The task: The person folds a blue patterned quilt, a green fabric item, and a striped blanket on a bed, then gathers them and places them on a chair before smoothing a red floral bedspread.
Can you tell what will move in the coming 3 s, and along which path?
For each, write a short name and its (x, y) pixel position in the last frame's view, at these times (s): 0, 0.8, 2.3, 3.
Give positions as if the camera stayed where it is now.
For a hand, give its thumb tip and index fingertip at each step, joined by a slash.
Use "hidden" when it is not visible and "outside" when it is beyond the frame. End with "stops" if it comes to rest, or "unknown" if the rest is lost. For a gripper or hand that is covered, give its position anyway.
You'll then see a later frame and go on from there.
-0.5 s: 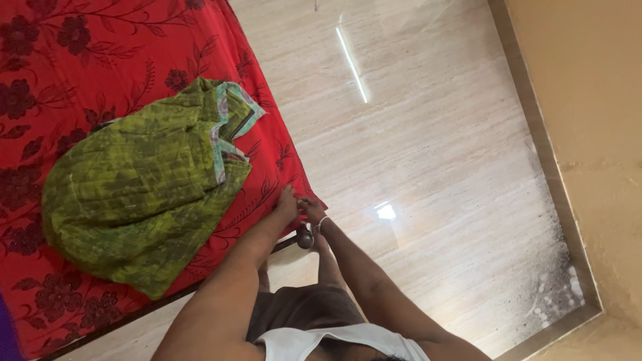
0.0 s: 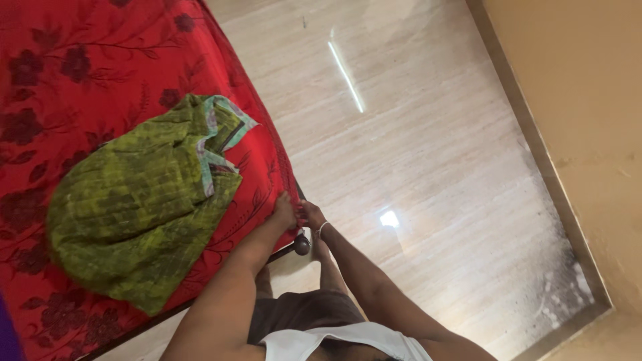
red floral bedspread: (115, 120) (106, 130) (94, 136) (82, 139)
left hand: (299, 211)/(299, 205) (296, 224)/(293, 217) (293, 215)/(290, 210) (205, 212)/(179, 199)
right hand: (300, 195)/(293, 199) (287, 188)/(270, 204) (271, 225)/(270, 202) (313, 198)/(320, 184)

